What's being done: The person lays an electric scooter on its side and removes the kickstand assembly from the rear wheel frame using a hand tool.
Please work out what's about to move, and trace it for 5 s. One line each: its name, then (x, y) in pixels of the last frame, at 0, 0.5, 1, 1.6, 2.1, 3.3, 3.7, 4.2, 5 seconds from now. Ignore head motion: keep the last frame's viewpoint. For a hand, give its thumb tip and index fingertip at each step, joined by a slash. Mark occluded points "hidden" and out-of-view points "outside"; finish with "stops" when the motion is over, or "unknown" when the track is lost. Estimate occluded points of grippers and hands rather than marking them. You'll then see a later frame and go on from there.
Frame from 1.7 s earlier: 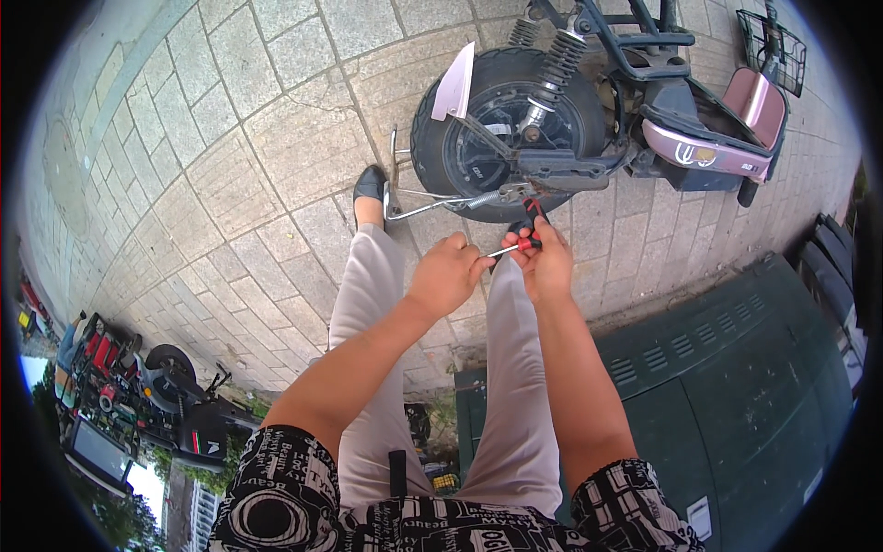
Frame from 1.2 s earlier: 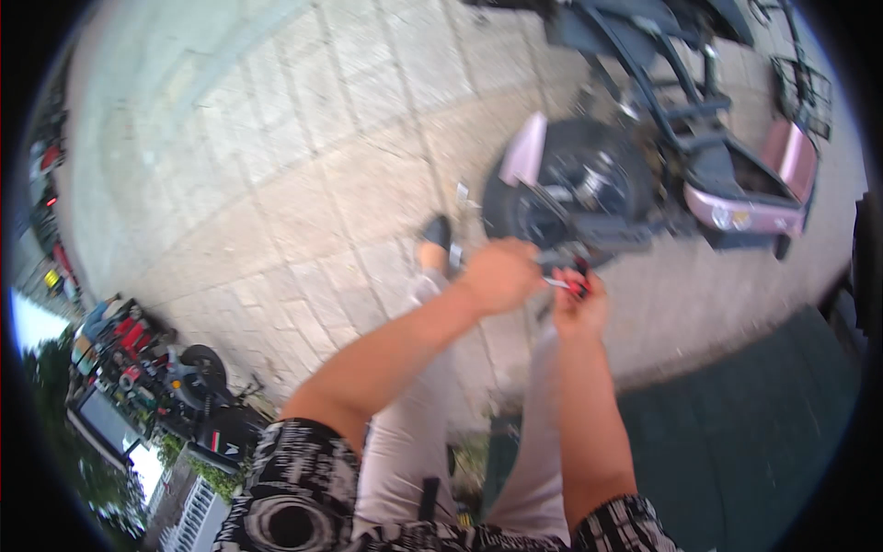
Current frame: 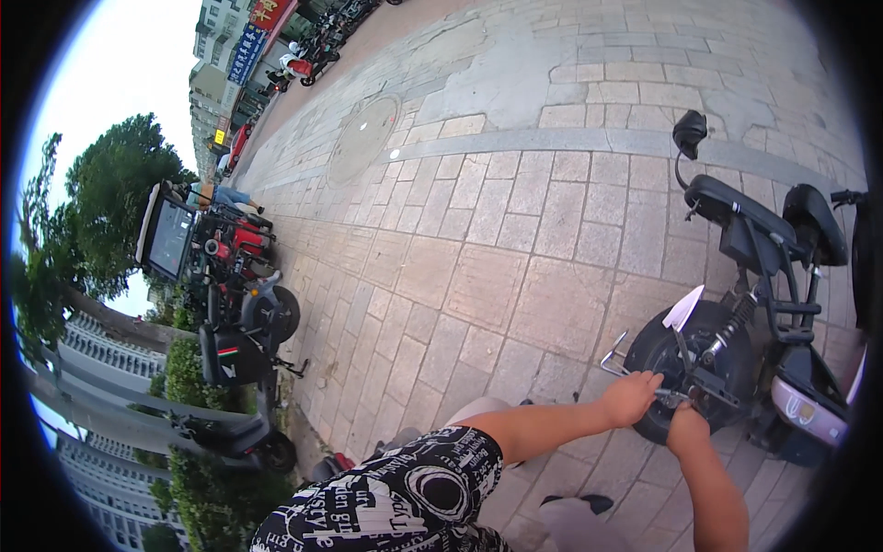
red and black T-handle hex wrench: (684, 402) (654, 425) (623, 445) (647, 422) (659, 391) (653, 420) (666, 404) (665, 402) (646, 393)
chrome kickstand: (637, 379) (615, 387) (611, 382) (605, 379) (618, 365) (637, 365) (649, 361) (619, 360) (626, 358)
left hand: (651, 398)/(659, 380) (613, 414)/(614, 406) (590, 404)/(593, 400) (588, 398)/(590, 395) (610, 381)/(612, 376) (620, 366)/(621, 363) (631, 361)/(632, 357) (632, 388)/(632, 386) (656, 372)/(659, 381)
right hand: (681, 419)/(687, 406) (634, 444)/(638, 428) (612, 417)/(627, 424) (639, 414)/(656, 410) (646, 391)/(654, 393) (647, 418)/(655, 421) (660, 401)/(669, 405) (655, 401)/(666, 404) (637, 397)/(642, 386)

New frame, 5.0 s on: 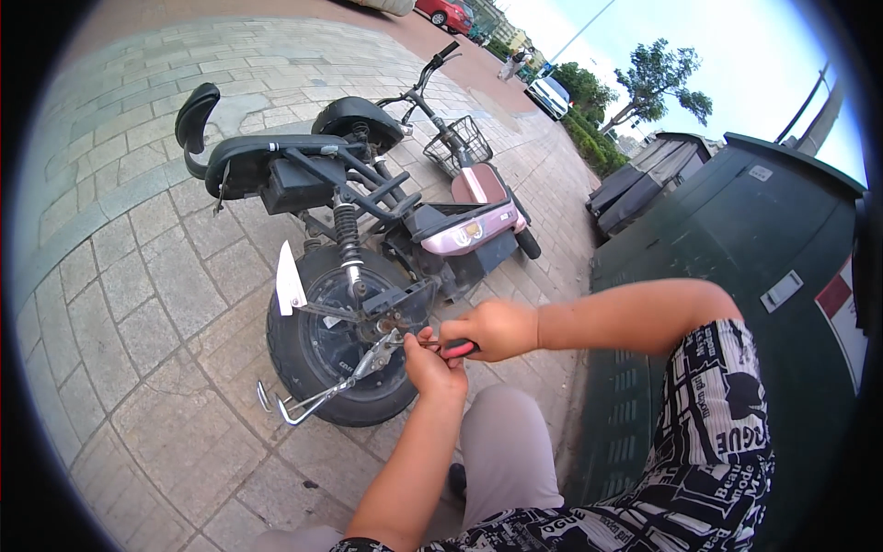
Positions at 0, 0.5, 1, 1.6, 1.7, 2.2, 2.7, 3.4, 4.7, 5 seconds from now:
red and black T-handle hex wrench: (450, 348) (432, 330) (456, 323) (458, 337) (463, 345) (463, 323) (456, 333) (464, 346) (468, 350) (471, 350)
left hand: (407, 332)/(428, 329) (390, 330)/(406, 332) (401, 334)/(417, 337) (408, 336)/(424, 342) (409, 338)/(425, 344) (420, 338)/(439, 343) (416, 343)/(433, 346) (423, 340)/(444, 345) stops
right hand: (463, 357)/(450, 341) (456, 336)/(446, 283) (453, 334)/(463, 312) (484, 340)/(474, 302) (474, 345)/(478, 313) (496, 352)/(458, 362) (470, 363)/(447, 328) (471, 358)/(454, 331) (479, 340)/(485, 356) (480, 340)/(486, 359)

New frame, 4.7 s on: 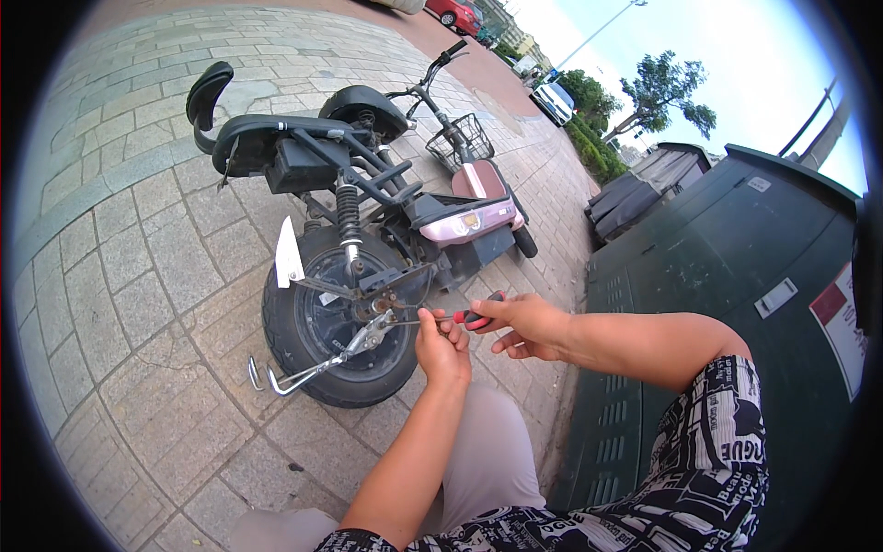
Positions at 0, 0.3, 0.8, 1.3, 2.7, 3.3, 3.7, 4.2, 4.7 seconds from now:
red and black T-handle hex wrench: (465, 317) (467, 318) (458, 297) (457, 307) (448, 296) (459, 322) (460, 328) (457, 314) (446, 284)
left hand: (420, 309)/(442, 314) (421, 311)/(441, 315) (415, 307)/(434, 310) (407, 307)/(426, 309) (405, 306)/(418, 303) (416, 316)/(427, 308) (404, 315)/(429, 315) (411, 309)/(440, 311) (412, 302)/(428, 310)
right hand: (476, 303)/(481, 323) (477, 304)/(481, 327) (481, 313)/(463, 282) (476, 307)/(481, 269) (512, 354)/(491, 351) (471, 371)/(470, 368) (484, 349)/(506, 351) (487, 321)/(471, 306) (468, 315)/(458, 306)

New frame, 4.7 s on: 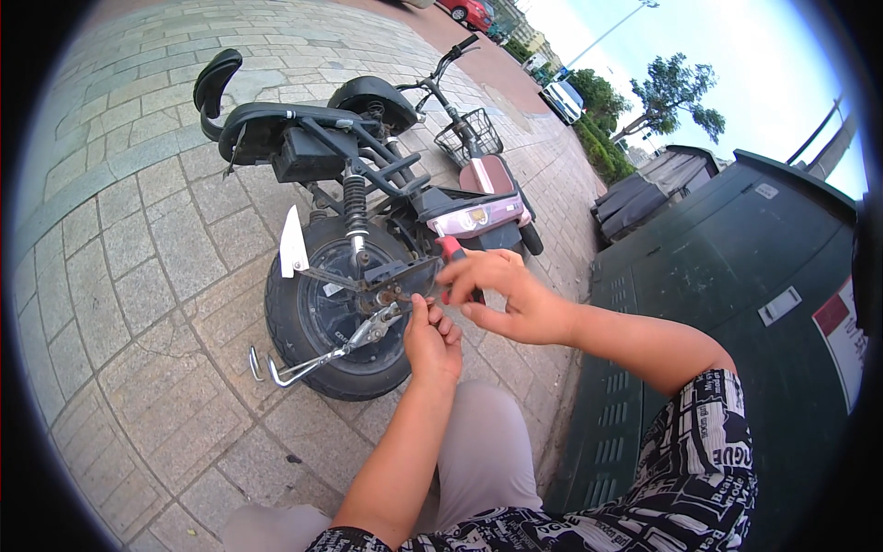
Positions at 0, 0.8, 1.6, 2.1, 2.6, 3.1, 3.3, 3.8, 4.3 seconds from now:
red and black T-handle hex wrench: (450, 276) (450, 287) (452, 294) (458, 298) (463, 301) (445, 331) (467, 313) (490, 313) (475, 305)
left hand: (414, 294)/(430, 302) (407, 287)/(423, 295) (412, 288)/(427, 298) (423, 288)/(440, 297) (420, 304)/(436, 310) (386, 333)/(406, 331) (384, 326)/(403, 327) (397, 335)/(410, 330) (409, 316)/(418, 316)
right hand: (472, 308)/(462, 299) (511, 373)/(485, 369) (485, 370)/(494, 359) (435, 310)/(423, 288) (476, 274)/(493, 299) (472, 335)/(460, 339) (491, 328)/(479, 328) (499, 308)/(500, 295) (477, 304)/(479, 291)

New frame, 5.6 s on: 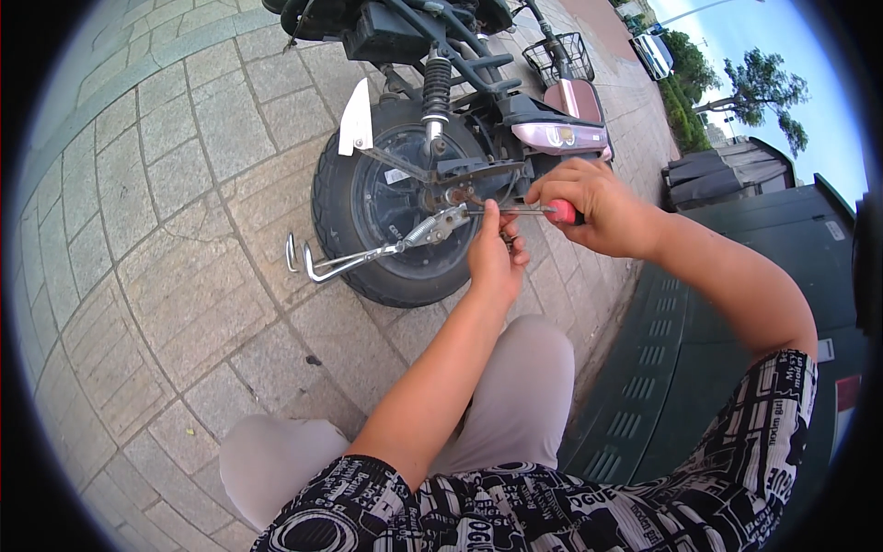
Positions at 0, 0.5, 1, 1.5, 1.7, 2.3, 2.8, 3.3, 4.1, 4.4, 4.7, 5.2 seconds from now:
red and black T-handle hex wrench: (550, 211) (542, 200) (543, 210) (557, 226) (556, 228) (564, 219) (554, 227) (554, 231) (576, 214) (581, 224) (585, 194) (544, 215)
left hand: (490, 203)/(512, 215) (488, 200)/(503, 208) (488, 202)/(508, 207) (514, 216)/(535, 218) (515, 215)/(531, 221) (519, 217)/(538, 223) (516, 215)/(530, 224) (515, 217)/(533, 224) (527, 206)/(543, 214) (533, 209)/(548, 215) (532, 204)/(553, 214) (517, 213)/(533, 213)
right hand: (565, 219)/(545, 203) (585, 187)/(549, 253) (546, 197)/(542, 204) (587, 242)/(567, 242) (580, 251)/(593, 217) (572, 229)/(565, 185) (581, 246)/(560, 227) (589, 249)/(559, 231) (597, 269)/(589, 266) (612, 234)/(604, 178) (608, 271)/(589, 264) (568, 241)/(562, 199)

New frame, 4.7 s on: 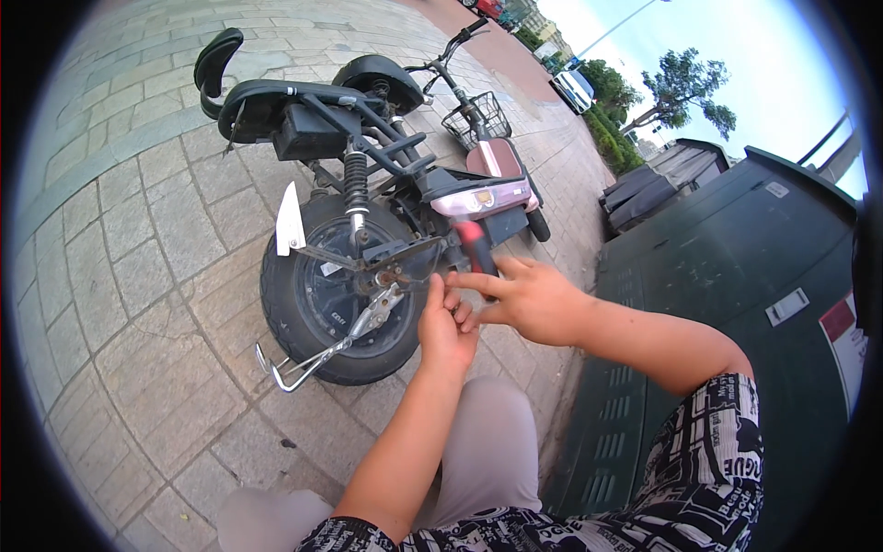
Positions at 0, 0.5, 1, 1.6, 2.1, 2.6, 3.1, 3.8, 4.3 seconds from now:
red and black T-handle hex wrench: (473, 255) (439, 282) (455, 296) (461, 312) (477, 319) (526, 353) (509, 320) (496, 325) (466, 361)
small metal bolt: hidden hidden hidden hidden hidden (476, 283) (547, 274) (516, 277) hidden
left hand: (433, 274)/(453, 278) (425, 284)/(438, 281) (427, 284)/(440, 291) (438, 298)/(451, 304) (451, 302)/(465, 313) (524, 329)/(530, 345) (502, 303)/(511, 318) (474, 303)/(494, 315) (450, 315)/(464, 352)
right hand: (505, 316)/(485, 314) (449, 302)/(440, 268) (508, 300)/(503, 278) (508, 354)/(519, 355) (449, 348)/(445, 322) (490, 286)/(476, 284) (541, 278)/(537, 265) (529, 277)/(520, 272) (455, 297)/(447, 304)

